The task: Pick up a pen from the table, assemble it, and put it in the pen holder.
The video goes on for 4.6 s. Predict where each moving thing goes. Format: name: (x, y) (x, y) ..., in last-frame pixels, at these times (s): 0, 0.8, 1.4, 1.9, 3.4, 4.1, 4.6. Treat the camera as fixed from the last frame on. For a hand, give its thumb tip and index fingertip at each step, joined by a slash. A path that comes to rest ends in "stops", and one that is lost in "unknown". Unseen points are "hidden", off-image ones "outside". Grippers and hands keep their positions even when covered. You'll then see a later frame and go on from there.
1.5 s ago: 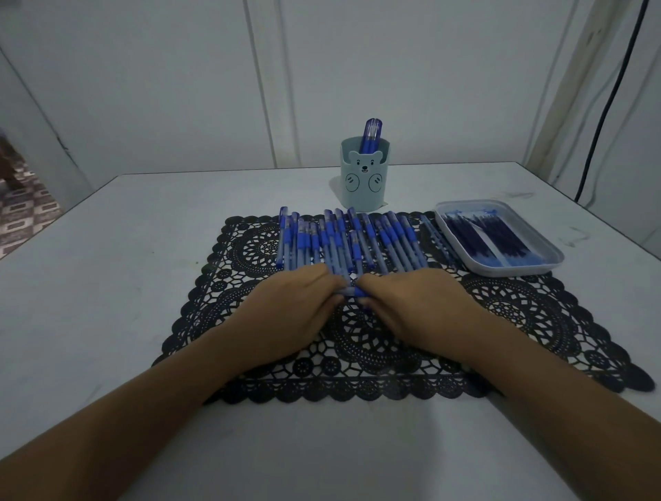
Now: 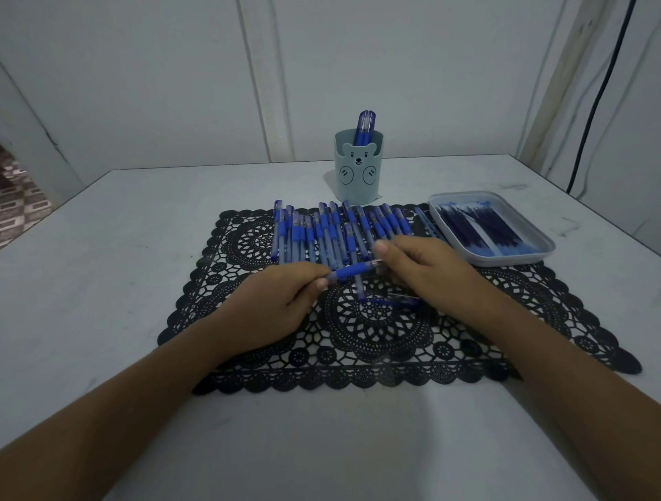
blue pen barrel with rubber grip: (333, 277) (332, 278) (323, 268) (322, 268) (320, 254) stops
small silver pen tip cone: (377, 263) (375, 269) (394, 239) (375, 285) hidden hidden hidden
pale empty pen refill: hidden hidden (371, 251) (367, 253) (454, 222) (431, 228) (433, 230)
left hand: (330, 276)/(334, 283) (329, 279)/(336, 278) (319, 270)/(329, 275) (314, 271)/(324, 272) (308, 261)/(322, 256) stops
right hand: (370, 246)/(376, 274) (371, 264)/(372, 273) (394, 235)/(389, 233) (374, 286)/(359, 281) (475, 186)/(472, 187) (427, 244)/(434, 227) (477, 211)/(479, 217)

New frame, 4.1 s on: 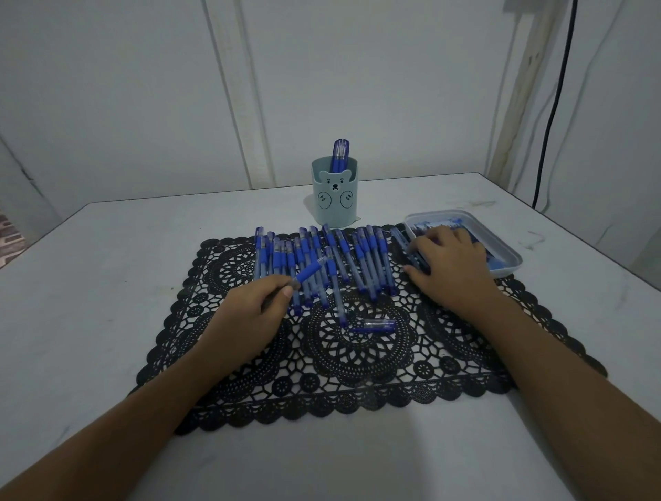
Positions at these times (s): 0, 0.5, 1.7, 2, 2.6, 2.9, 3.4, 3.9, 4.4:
small silver pen tip cone: hidden hidden hidden hidden hidden hidden hidden (349, 285) (350, 263)
dark blue ink refill: hidden hidden (451, 195) (414, 212) (393, 231) (388, 233) (321, 239) (332, 249) hidden
left hand: (288, 287)/(302, 281) (289, 286)/(303, 283) (291, 289)/(306, 287) (291, 291)/(306, 289) (298, 294)/(309, 292) (300, 295)/(311, 291) (282, 281)/(301, 277) (289, 287)/(305, 283) (299, 295)/(312, 290)
right hand: (404, 264)/(410, 247) (448, 230)/(451, 235) (450, 206)/(452, 207) (399, 217)/(394, 223) (375, 239)/(370, 239) (366, 248)/(358, 245) (343, 312)/(341, 304) (348, 285)/(344, 283) (357, 264)/(349, 256)

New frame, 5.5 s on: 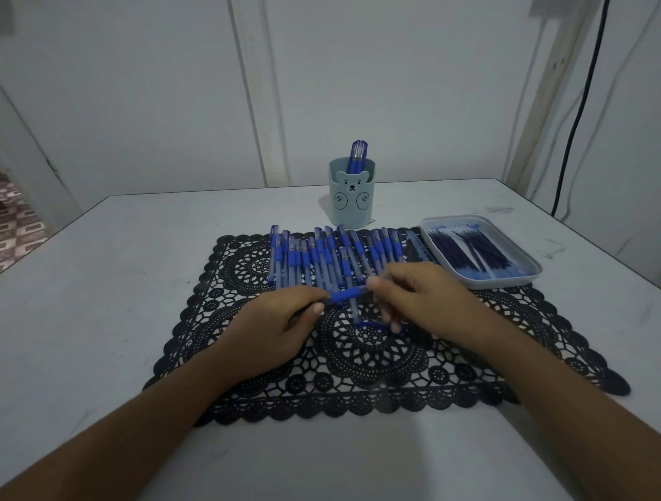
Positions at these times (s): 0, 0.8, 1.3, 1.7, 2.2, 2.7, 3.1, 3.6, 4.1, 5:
blue pen barrel with rubber grip: (334, 297) (335, 301) (329, 290) (329, 291) (330, 292) (330, 300) (335, 259) (343, 103) (338, 163) (338, 163)
clear blue pen cap: (381, 325) (381, 325) (382, 325) (397, 263) (393, 266) (369, 283) (367, 249) (338, 71) (336, 150) (336, 150)
left hand: (322, 304)/(334, 296) (324, 304)/(335, 298) (321, 297)/(330, 287) (320, 298)/(329, 288) (323, 299)/(331, 289) (326, 299)/(334, 309) (334, 260)/(337, 266) (343, 106)/(341, 111) (321, 166)/(322, 172) (265, 255)/(258, 270)
right hand: (366, 279)/(373, 300) (368, 285)/(377, 300) (379, 330)/(384, 322) (389, 261)/(386, 258) (389, 262)/(384, 260) (367, 286)/(353, 278) (379, 255)/(370, 231) (370, 278)/(367, 252) stops

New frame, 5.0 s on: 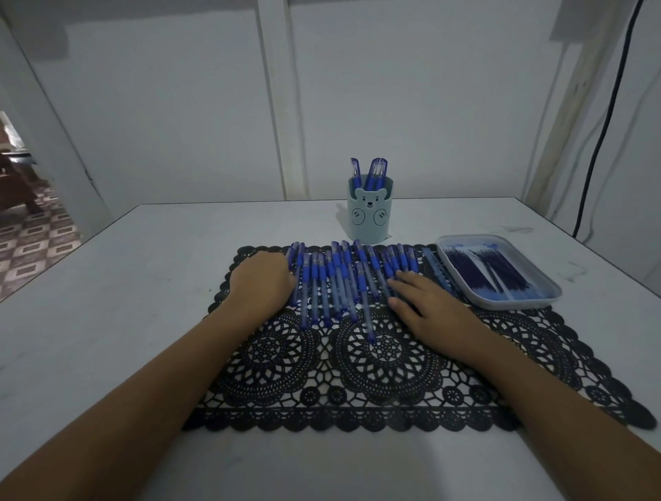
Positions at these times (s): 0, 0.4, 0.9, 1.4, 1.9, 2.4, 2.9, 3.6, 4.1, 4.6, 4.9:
blue pen barrel with rubber grip: (290, 259) (327, 291) (350, 317) (342, 311) (345, 309) (352, 314) (352, 313) (351, 312) (343, 303) (344, 305) (350, 310)
clear blue pen cap: (294, 249) (352, 277) hidden hidden hidden hidden (412, 350) stops
small silver pen tip cone: hidden hidden hidden (374, 308) (373, 307) (377, 311) (383, 309) (376, 307) (389, 328) hidden hidden
left hand: (283, 267)/(276, 282) (328, 290)/(331, 282) (354, 315)/(350, 319) (343, 309)/(342, 311) (348, 308)/(346, 307) (348, 307)/(351, 310) (348, 308)/(351, 310) (346, 305)/(350, 308) (338, 298)/(344, 298) (339, 300)/(346, 301) (344, 305)/(351, 305)
right hand: (387, 297)/(383, 272) (380, 289)/(380, 257) (366, 328)/(373, 328) (399, 285)/(392, 292) (371, 296)/(379, 324) (371, 304)/(376, 318) (369, 313)/(370, 302) (372, 305)/(370, 304) (389, 328)/(377, 326) (392, 307)/(380, 304) (374, 309)/(368, 301)

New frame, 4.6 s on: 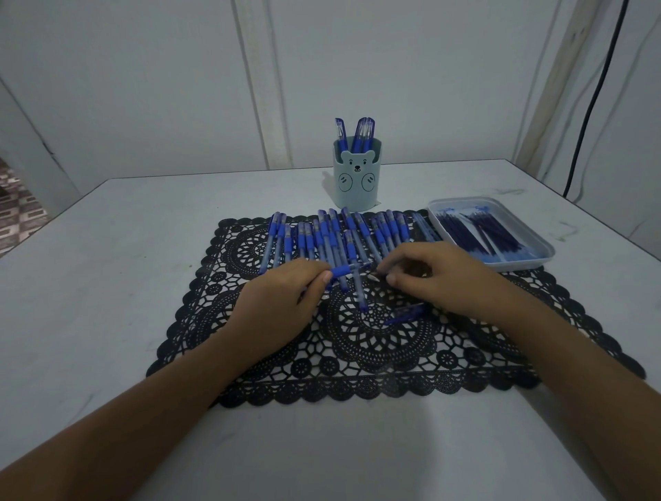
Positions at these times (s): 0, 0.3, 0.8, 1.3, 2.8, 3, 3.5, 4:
blue pen barrel with rubber grip: (334, 272) (340, 278) (324, 262) (324, 263) (324, 265) stops
pale empty pen refill: (362, 265) (368, 272) (449, 211) (433, 230) hidden hidden hidden hidden
dark blue ink refill: hidden hidden hidden hidden (444, 192) (432, 207) (423, 224) (422, 226)
left hand: (328, 269)/(335, 270) (334, 274)/(340, 274) (320, 261)/(325, 260) (318, 263)/(324, 263) (326, 270)/(325, 259) (329, 273)/(327, 259) (332, 274)/(333, 260) (332, 272)/(334, 259)
right hand: (384, 273)/(372, 271) (365, 277)/(358, 269) (484, 200)/(481, 201) (434, 234)/(446, 230) (452, 200)/(439, 204) (418, 217)/(415, 222) (402, 226)/(399, 230) (401, 228)/(398, 234)

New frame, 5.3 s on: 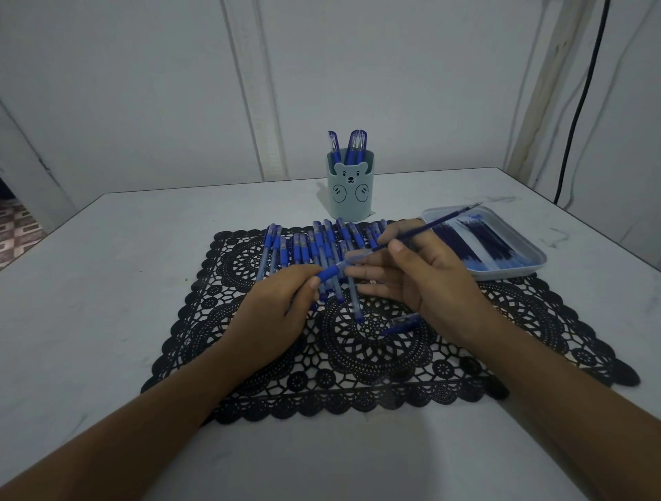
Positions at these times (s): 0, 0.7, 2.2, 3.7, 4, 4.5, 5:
blue pen barrel with rubber grip: (321, 276) (318, 271) (329, 285) (342, 297) (341, 297) (342, 294) (337, 291)
small silver pen tip cone: hidden hidden (361, 272) (370, 291) (369, 290) (368, 290) (370, 281)
dark blue ink refill: (416, 231) (371, 232) hidden hidden hidden hidden hidden
left hand: (316, 273)/(326, 272) (316, 271)/(328, 267) (326, 284)/(337, 278) (339, 295)/(348, 286) (339, 294)/(346, 286) (338, 291)/(343, 285) (334, 288)/(343, 283)
right hand: (387, 243)/(378, 248) (384, 262)/(360, 243) (365, 267)/(351, 263) (361, 275)/(371, 303) (361, 272)/(370, 295) (362, 280)/(373, 300) (393, 326)/(393, 316)

